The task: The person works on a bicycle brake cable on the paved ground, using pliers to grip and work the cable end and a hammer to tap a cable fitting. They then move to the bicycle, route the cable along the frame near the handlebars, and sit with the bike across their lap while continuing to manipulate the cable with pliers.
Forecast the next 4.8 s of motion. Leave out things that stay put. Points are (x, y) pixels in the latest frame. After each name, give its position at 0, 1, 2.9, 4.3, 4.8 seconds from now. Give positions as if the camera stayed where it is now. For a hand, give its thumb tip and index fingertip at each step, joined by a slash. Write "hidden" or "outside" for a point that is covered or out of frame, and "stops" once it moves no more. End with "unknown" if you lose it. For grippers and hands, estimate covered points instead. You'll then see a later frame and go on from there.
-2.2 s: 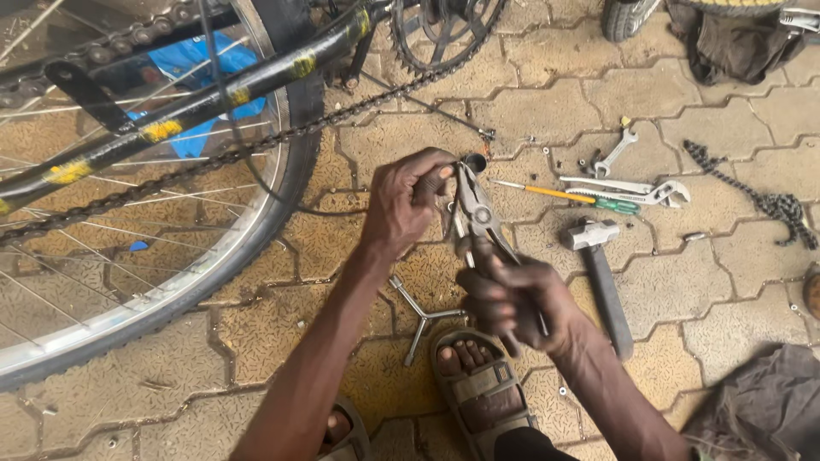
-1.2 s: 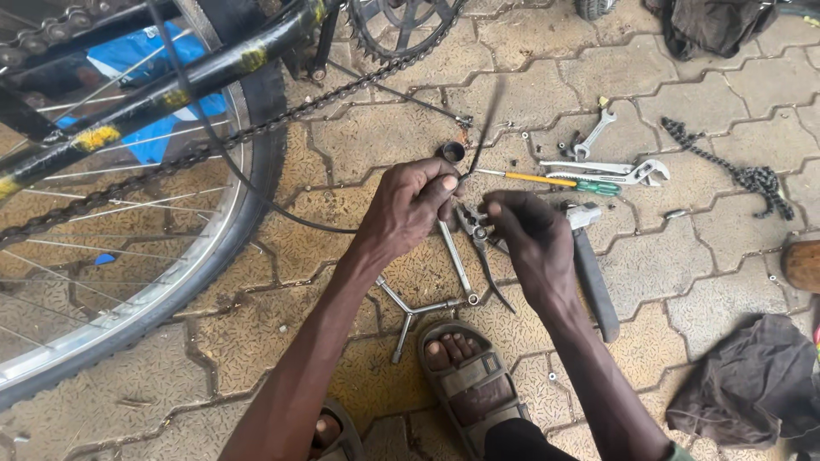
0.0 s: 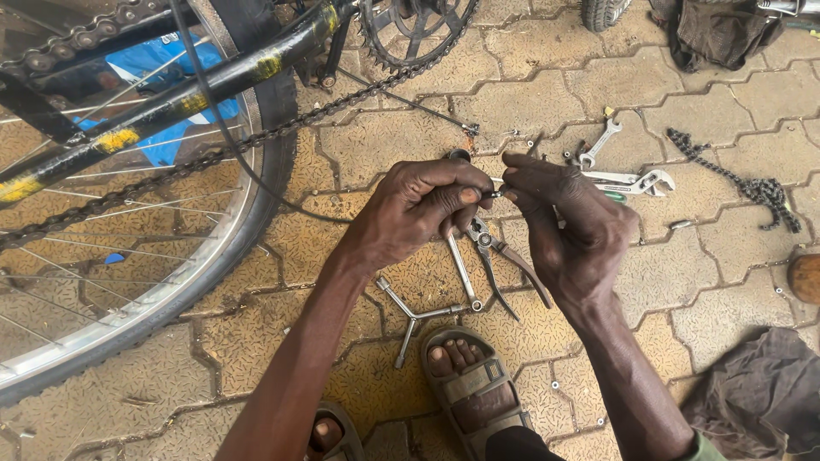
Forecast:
black brake cable: (275, 196) (322, 193) (357, 198) (426, 108) (426, 108)
left hand: (478, 195)/(493, 197) (473, 173)/(492, 155) (486, 193)/(478, 179) outside outside
right hand: (517, 186)/(515, 185) (516, 169)/(510, 166) (498, 194)/(487, 184) (277, 124)/(261, 95) (256, 111)/(248, 95)

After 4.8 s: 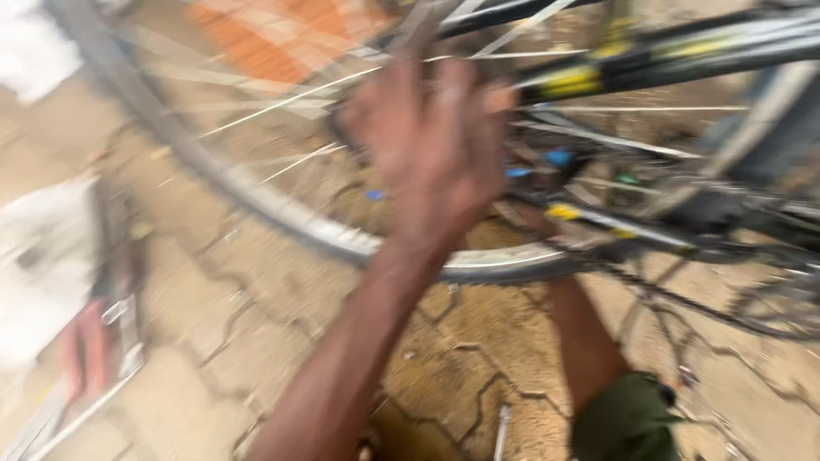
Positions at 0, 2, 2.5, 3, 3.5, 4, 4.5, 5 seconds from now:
steel chisel: hidden hidden outside outside outside (675, 446) (666, 435) (666, 430)
black brake cable: (637, 318) (637, 318) (572, 275) (523, 258) (494, 253) (494, 261) (507, 267) (512, 270)
left hand: (494, 85)/(464, 66) (472, 174)/(457, 132) (595, 433)/(619, 426) (582, 397)/(596, 395) (587, 394)/(589, 391) (577, 384)/(582, 392) (576, 385)/(590, 393) (573, 390)/(593, 392)
right hand: (528, 206)/(534, 192) outside outside outside outside (696, 459)/(699, 455) (693, 442)/(696, 441) (695, 436)/(696, 434)

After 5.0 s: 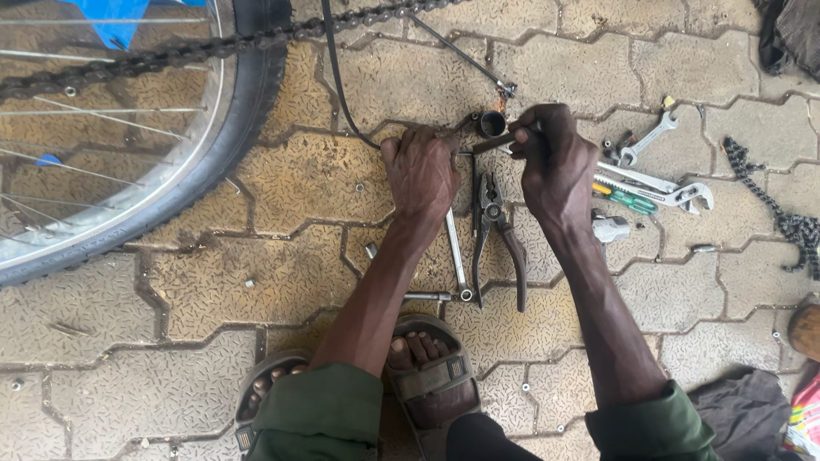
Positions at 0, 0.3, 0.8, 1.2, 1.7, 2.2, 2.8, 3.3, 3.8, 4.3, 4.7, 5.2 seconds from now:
hammer with black handle: (605, 250) (605, 250) (597, 258) (593, 263) (611, 204) (568, 144) (565, 158) (569, 214) (571, 232) hidden hidden hidden
steel chisel: (505, 138) (492, 136) (475, 123) (473, 120) (494, 126) (487, 131) (483, 127) (425, 60) hidden hidden hidden hidden
black brake cable: (341, 100) (341, 97) (348, 88) (344, 88) (327, 77) (330, 79) (332, 105) (282, 92) (290, 105) (287, 80) (280, 91) (281, 96)
left hand: (438, 166)/(453, 154) (465, 156)/(471, 136) (481, 127)/(484, 126) (470, 136)/(479, 125) (486, 139)/(486, 129) (477, 143)/(485, 131) (473, 141)/(482, 135) (453, 87)/(440, 89) (462, 157)/(469, 147) (504, 160)/(509, 138) (501, 159)/(509, 136) (510, 161)/(518, 139)
right hand: (527, 124)/(526, 122) (510, 118)/(512, 118) (574, 187)/(616, 153) (578, 286)/(605, 286) (574, 232)/(586, 200) (567, 173)/(586, 131) (563, 180)/(577, 153) (561, 212)/(554, 201) (547, 190)/(547, 177) (527, 173)/(536, 150) (533, 172)/(541, 146) (544, 170)/(554, 146)

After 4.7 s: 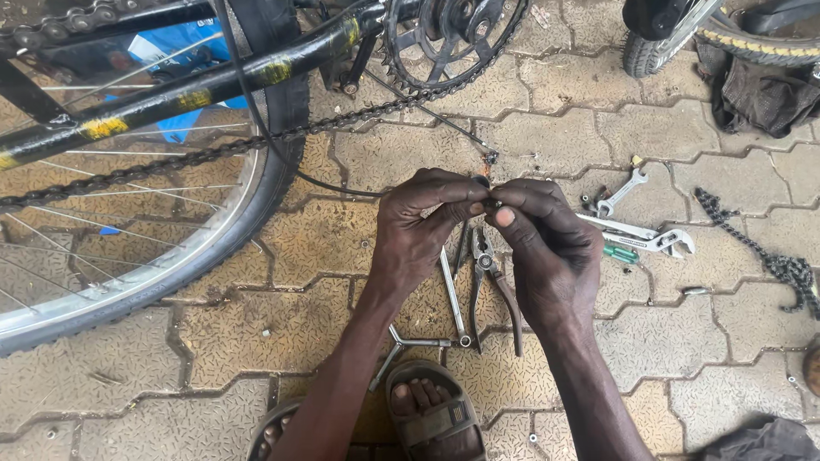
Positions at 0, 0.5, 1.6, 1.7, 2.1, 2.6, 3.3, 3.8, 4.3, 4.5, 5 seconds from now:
hammer with black handle: hidden hidden (545, 314) (545, 314) (545, 314) (545, 314) (547, 264) (578, 260) (579, 264) (579, 265) (580, 271)
black brake cable: (295, 170) (295, 173) (288, 187) (289, 189) (301, 192) (342, 183) (346, 171) (344, 159) (360, 167) (363, 173) (343, 178)
left hand: (476, 214)/(479, 195) (484, 215)/(487, 197) (488, 223)/(495, 214) (486, 224)/(487, 220) (428, 211)/(434, 203) (443, 217)/(449, 211) (455, 222)/(453, 210) (451, 217)/(450, 210) (454, 219)/(455, 208) (451, 218)/(455, 211) (442, 218)/(447, 222)
right hand: (498, 222)/(502, 202) (507, 221)/(511, 201) (516, 213)/(509, 210) (511, 219)/(502, 217) (526, 209)/(520, 200) (509, 238)/(507, 232) (514, 279)/(550, 257) (575, 287)/(590, 241) (429, 74)/(438, 38) (431, 75)/(432, 60) (515, 220)/(517, 211)

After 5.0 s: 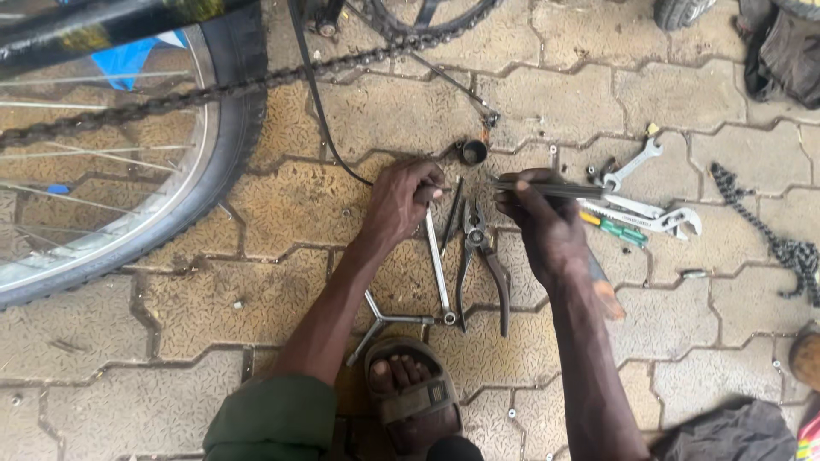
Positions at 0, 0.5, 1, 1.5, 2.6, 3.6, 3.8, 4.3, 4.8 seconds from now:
hammer with black handle: (594, 269) (594, 269) (594, 269) (594, 269) (594, 269) (572, 194) (549, 190) (543, 184) (546, 214)
steel chisel: (547, 188) (504, 180) (495, 176) (491, 173) (462, 154) (449, 153) (456, 160) (441, 143) (432, 135)
left hand: (434, 183)/(439, 187) (424, 187)/(435, 182) (430, 187)/(441, 183) (427, 192)/(443, 182) (457, 176)/(453, 168) (451, 172)/(446, 167) (452, 171)/(449, 162) (441, 171)/(441, 166) (441, 170)/(440, 167)
right hand: (512, 190)/(515, 180) (484, 181)/(495, 175) (474, 177)/(483, 178) (473, 176)/(480, 180) (506, 181)/(516, 172) (544, 217)/(553, 180) (539, 199)/(553, 166) (531, 202)/(540, 169) (535, 219)/(540, 194)

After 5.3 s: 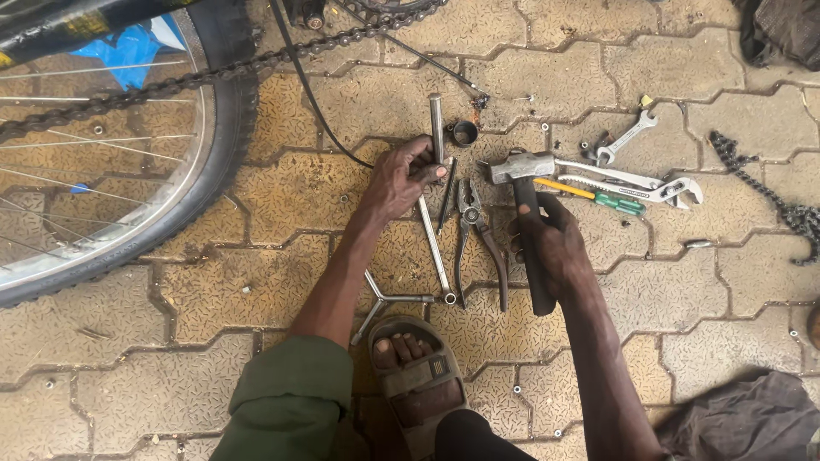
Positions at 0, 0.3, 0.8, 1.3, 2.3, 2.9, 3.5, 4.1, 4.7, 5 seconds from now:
hammer with black handle: (528, 214) (528, 213) (529, 195) (514, 152) (542, 194) (544, 243) (538, 250) stops
steel chisel: (437, 133) (442, 142) (447, 151) (450, 163) (435, 133) (450, 140) (527, 168) hidden hidden hidden
black brake cable: (320, 118) (320, 117) (320, 116) (320, 114) (321, 117) (320, 119) (314, 121) (263, 123) (262, 110) (267, 108)
left hand: (444, 168)/(438, 162) (444, 174)/(443, 167) (454, 177)/(442, 170) (449, 179)/(446, 172) (443, 167)/(443, 163) (454, 174)/(442, 174) (426, 188)/(433, 181) (469, 161)/(483, 160) (474, 157)/(490, 153) (472, 154)/(489, 161)
right hand: (522, 207)/(519, 200) (521, 207)/(521, 197) (518, 203)/(529, 179) (514, 162)/(524, 127) (536, 205)/(545, 175) (531, 226)/(549, 205) (513, 148)/(513, 159) (452, 264)/(486, 214) (457, 261)/(488, 220) (467, 256)/(482, 232)

